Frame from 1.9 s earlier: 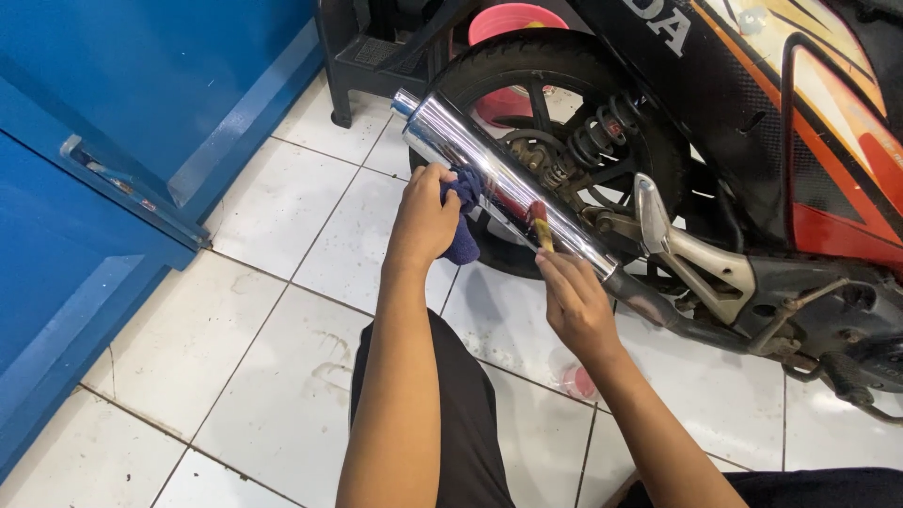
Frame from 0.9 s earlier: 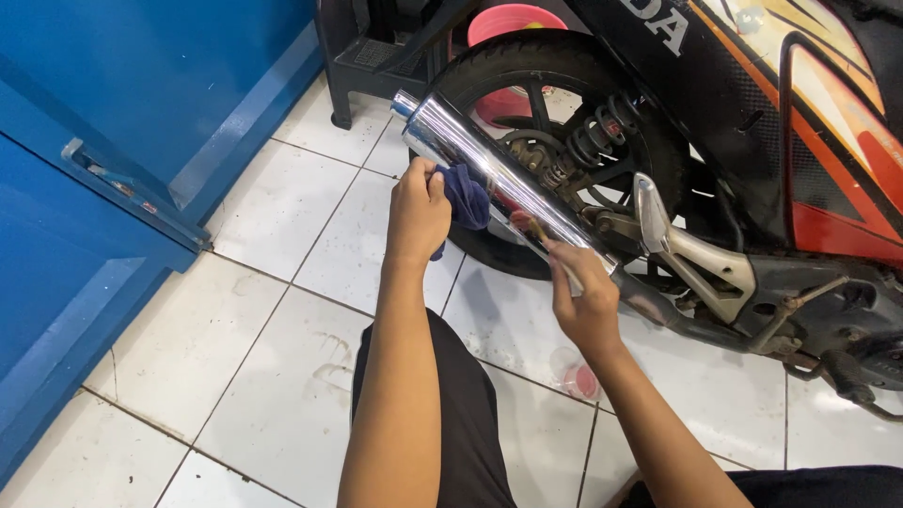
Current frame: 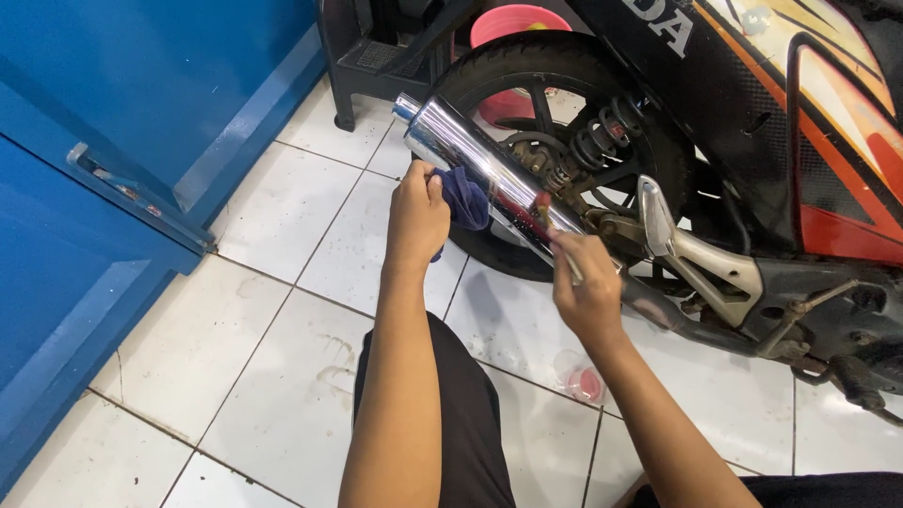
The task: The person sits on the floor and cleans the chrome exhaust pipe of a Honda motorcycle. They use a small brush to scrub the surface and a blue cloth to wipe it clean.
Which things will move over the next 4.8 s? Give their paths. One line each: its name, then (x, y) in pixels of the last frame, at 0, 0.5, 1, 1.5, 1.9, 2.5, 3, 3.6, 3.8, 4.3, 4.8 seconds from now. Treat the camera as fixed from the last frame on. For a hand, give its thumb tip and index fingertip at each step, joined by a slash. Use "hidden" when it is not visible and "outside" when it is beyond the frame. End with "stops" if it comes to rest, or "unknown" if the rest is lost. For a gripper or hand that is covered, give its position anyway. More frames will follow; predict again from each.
small wooden-handled brush: (556, 237) (576, 234) (570, 224) (574, 225) (587, 223) (575, 244) (593, 229) (564, 241) (575, 236) (589, 222) (562, 221)
right hand: (552, 246)/(547, 237) (576, 235)/(570, 225) (569, 222)/(564, 212) (571, 224)/(566, 214) (585, 222)/(580, 212) (571, 237)/(567, 231) (593, 226)/(588, 218) (560, 238)/(553, 230) (575, 235)/(569, 228) (587, 221)/(582, 214) (559, 216)/(555, 209)

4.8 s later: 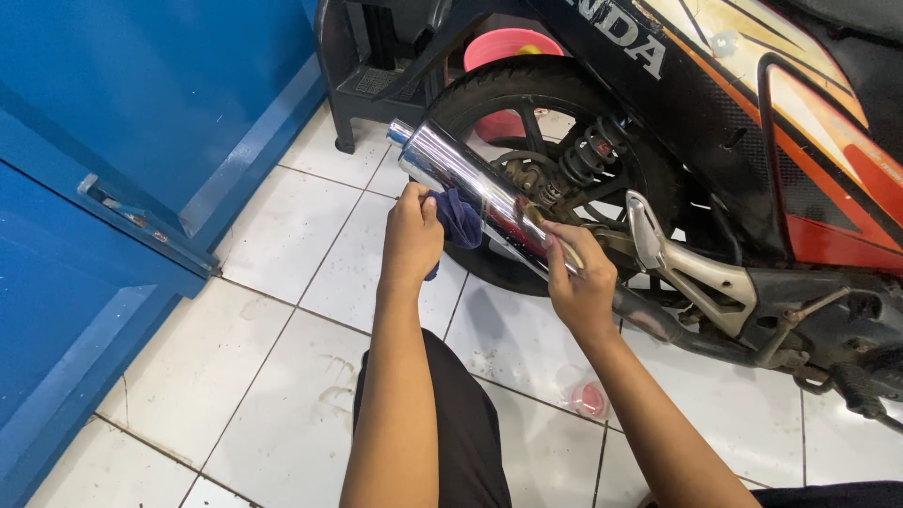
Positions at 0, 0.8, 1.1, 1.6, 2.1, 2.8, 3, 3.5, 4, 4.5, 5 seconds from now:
small wooden-handled brush: (552, 237) (560, 237) (558, 243) (591, 248) (544, 256) (570, 249) (580, 242) (555, 245) (576, 249) (572, 251) (550, 260)
right hand: (548, 232)/(544, 225) (556, 234)/(551, 227) (558, 241)/(551, 237) (594, 244)/(587, 240) (541, 261)/(534, 254) (573, 247)/(567, 242) (580, 239)/(574, 234) (550, 241)/(544, 235) (582, 247)/(578, 240) (572, 253)/(566, 246) (550, 263)/(545, 254)

